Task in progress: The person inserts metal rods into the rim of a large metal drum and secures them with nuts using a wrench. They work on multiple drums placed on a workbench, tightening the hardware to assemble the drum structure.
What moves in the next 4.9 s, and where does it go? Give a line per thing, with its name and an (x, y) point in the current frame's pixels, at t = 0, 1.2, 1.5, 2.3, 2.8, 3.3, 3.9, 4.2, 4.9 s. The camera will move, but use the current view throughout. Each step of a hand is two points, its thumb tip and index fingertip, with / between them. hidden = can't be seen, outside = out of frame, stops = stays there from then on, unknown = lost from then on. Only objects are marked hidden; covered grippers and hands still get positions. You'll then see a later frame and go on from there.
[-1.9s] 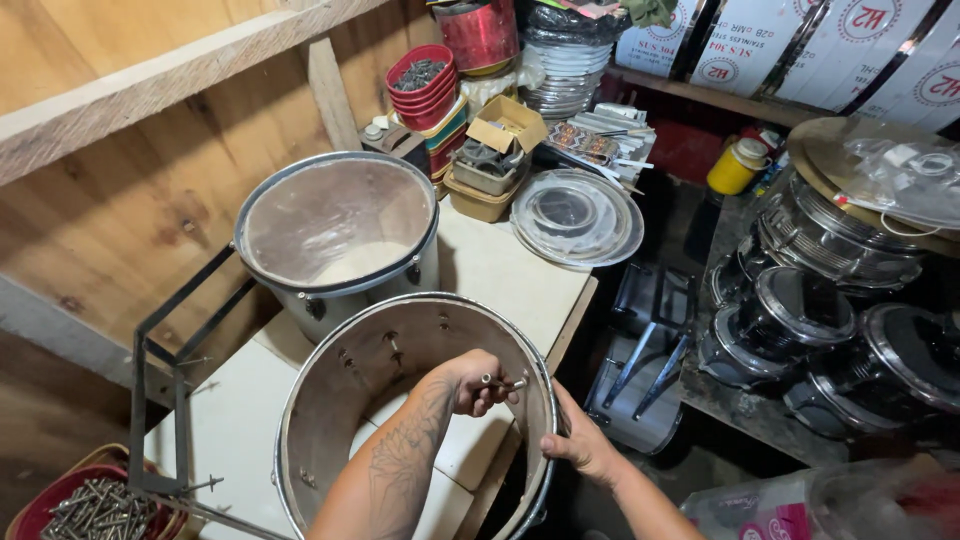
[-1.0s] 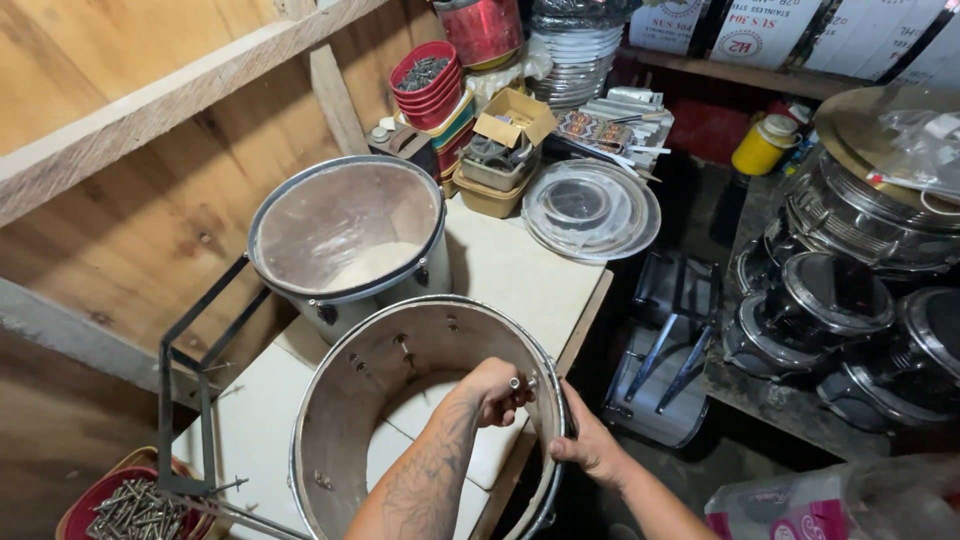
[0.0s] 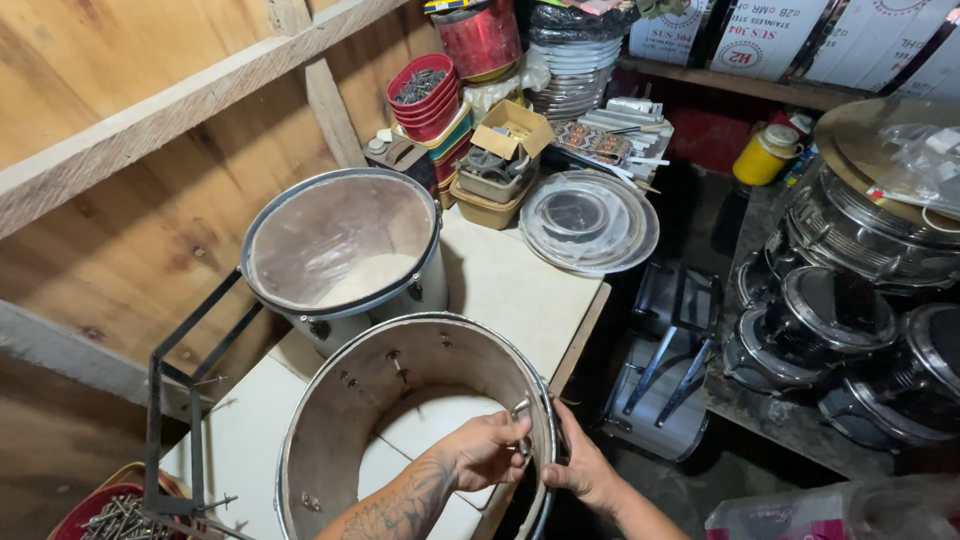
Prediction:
large open drum shell with bolts: (418, 441) (418, 434) (421, 432) (426, 449) (369, 510) (347, 521) (328, 529) stops
L-shaped metal socket wrench: (519, 423) (499, 443) (494, 420) (503, 417) (410, 473) (356, 499) (405, 471) (413, 475) (425, 459)
left hand: (534, 419)/(515, 430) (492, 454)/(499, 446) (494, 436)/(489, 428) (510, 416)/(501, 430) (423, 471)/(413, 483) (362, 498)/(356, 509) (403, 426)/(403, 433) (414, 439)/(419, 444) (408, 421)/(421, 439)
right hand: (548, 474)/(546, 396) (553, 475)/(548, 395) (556, 471)/(551, 392) (521, 385)/(552, 393) (489, 484)/(497, 483) (415, 379)/(428, 368) (405, 411)/(431, 417) (408, 411)/(439, 417) (407, 414)/(439, 421)

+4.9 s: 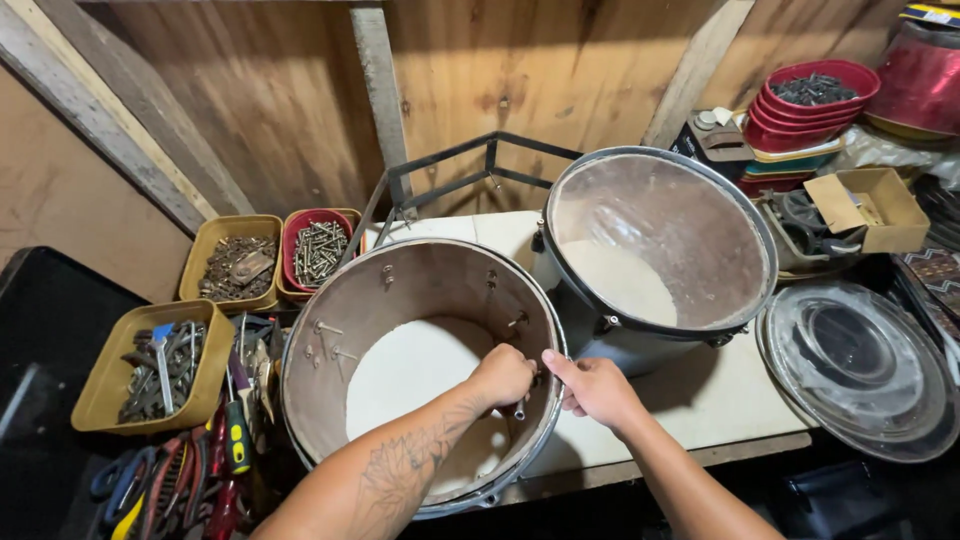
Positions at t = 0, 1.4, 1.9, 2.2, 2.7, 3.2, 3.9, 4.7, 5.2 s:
L-shaped metal socket wrench: (522, 402) (517, 396) (521, 370) (519, 373) (505, 401) (511, 373) (527, 382) (524, 389) (519, 400)
left hand: (536, 363)/(533, 385) (524, 395)/(528, 383) (516, 374)/(521, 370) (513, 374)/(511, 371) (523, 369)/(518, 386) (529, 362)/(529, 383) (541, 378)/(533, 385) (538, 389)/(521, 401) (531, 411)/(520, 412)

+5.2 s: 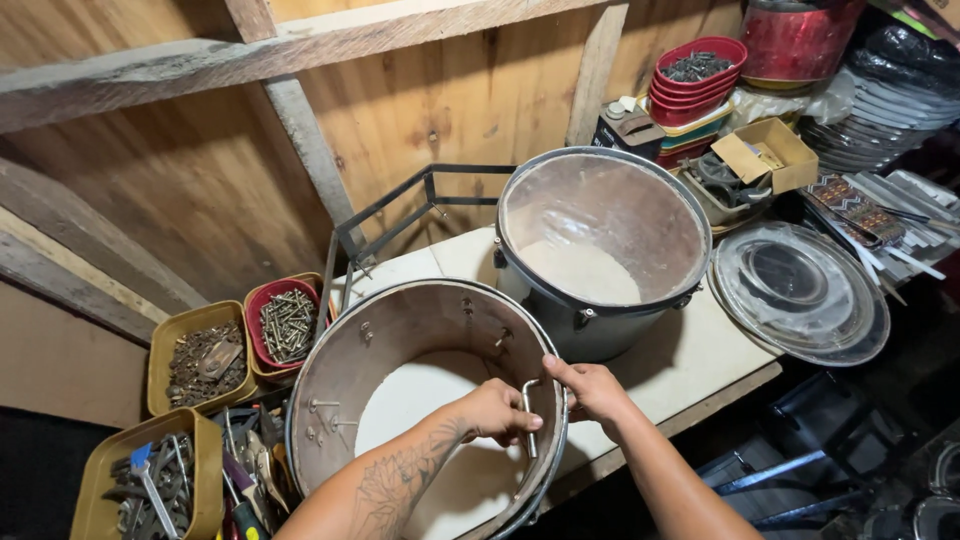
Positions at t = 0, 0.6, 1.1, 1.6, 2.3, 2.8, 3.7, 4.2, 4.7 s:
large open drum shell with bolts: (426, 414) (427, 415) (425, 413) (425, 414) (424, 407) (427, 379) (458, 359) (431, 389) (424, 407)
L-shaped metal socket wrench: (528, 417) (523, 388) (524, 386) (507, 378) (508, 406) (512, 389) (520, 379) stops
left hand: (542, 424)/(532, 427) (520, 403)/(512, 400) (524, 399)/(520, 398) (508, 396)/(502, 386) (528, 378)/(527, 390) (532, 376)/(528, 395) (536, 376)/(533, 387) (539, 372)/(532, 393) (535, 384)/(531, 395)
right hand: (545, 357)/(550, 387) (542, 360)/(553, 382) (544, 360)/(553, 382) (542, 360)/(551, 382) (543, 355)/(552, 376) (544, 352)/(558, 392) (552, 351)/(582, 393) (548, 352)/(560, 392) (546, 356)/(553, 379)

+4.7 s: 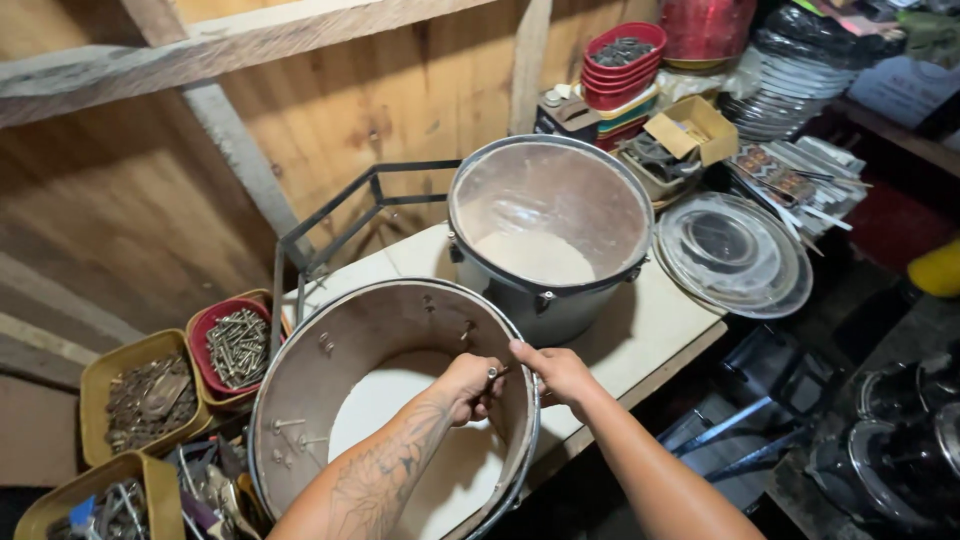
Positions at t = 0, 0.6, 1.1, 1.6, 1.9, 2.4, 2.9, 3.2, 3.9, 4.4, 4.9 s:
L-shaped metal socket wrench: (495, 374) (503, 405) (506, 411) (503, 401) (502, 406) (499, 406) (494, 379) (496, 372) (487, 403) (478, 407) (461, 407)
left hand: (504, 375)/(501, 386) (506, 374)/(500, 390) (507, 376)/(500, 391) (514, 406)/(515, 406) (513, 411)/(504, 404) (515, 411)/(502, 401) (500, 397)/(487, 388) (485, 402)/(488, 375) (502, 390)/(494, 383) (503, 385)/(497, 385) (485, 385)/(482, 384)

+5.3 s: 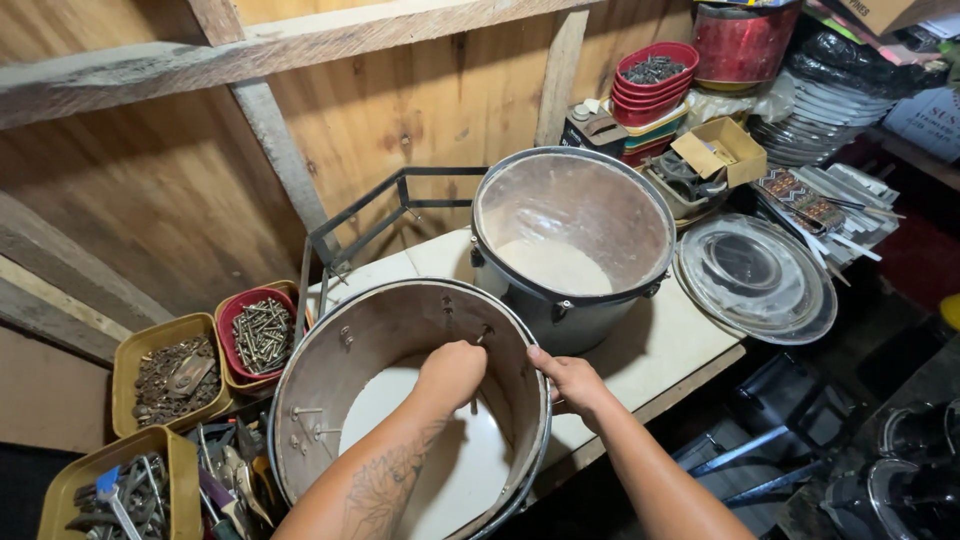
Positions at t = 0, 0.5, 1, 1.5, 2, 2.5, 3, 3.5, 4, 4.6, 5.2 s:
L-shaped metal socket wrench: (474, 391) (468, 323) (510, 324) (487, 329) (492, 352) (490, 345) (491, 344) (495, 356) (509, 387) (489, 375) (490, 345)
left hand: (466, 372)/(470, 375) (472, 337)/(467, 340) (486, 327)/(490, 311) (476, 351)/(480, 343) (511, 379)/(515, 381) (515, 376)/(512, 377) (513, 380)/(513, 371) (518, 379)/(516, 370) (514, 389)/(505, 386) (485, 403)/(476, 401) (511, 375)/(500, 379)

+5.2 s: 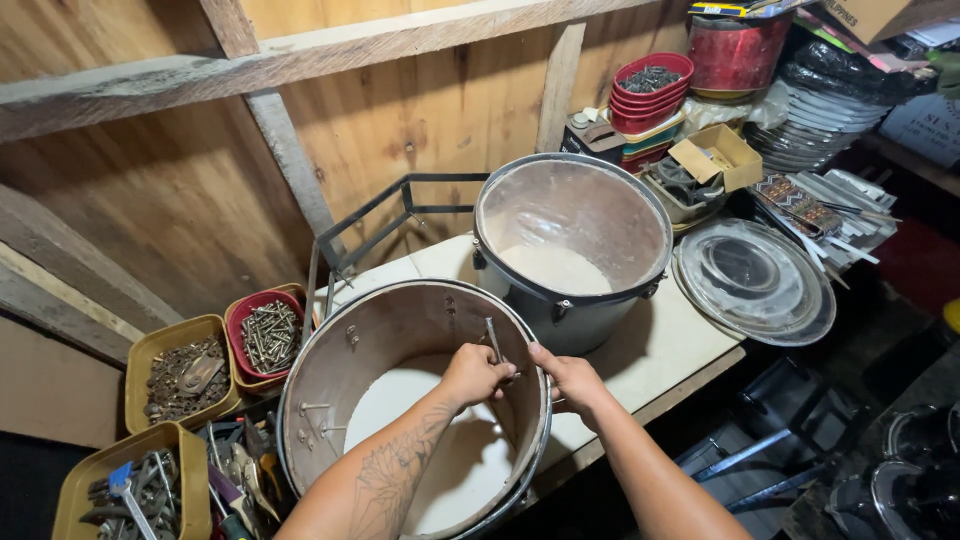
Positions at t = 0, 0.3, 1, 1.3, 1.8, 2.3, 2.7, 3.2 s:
L-shaped metal socket wrench: (494, 342) (490, 342) (485, 357) (489, 345) (496, 345) (503, 355) (511, 368) (512, 372)

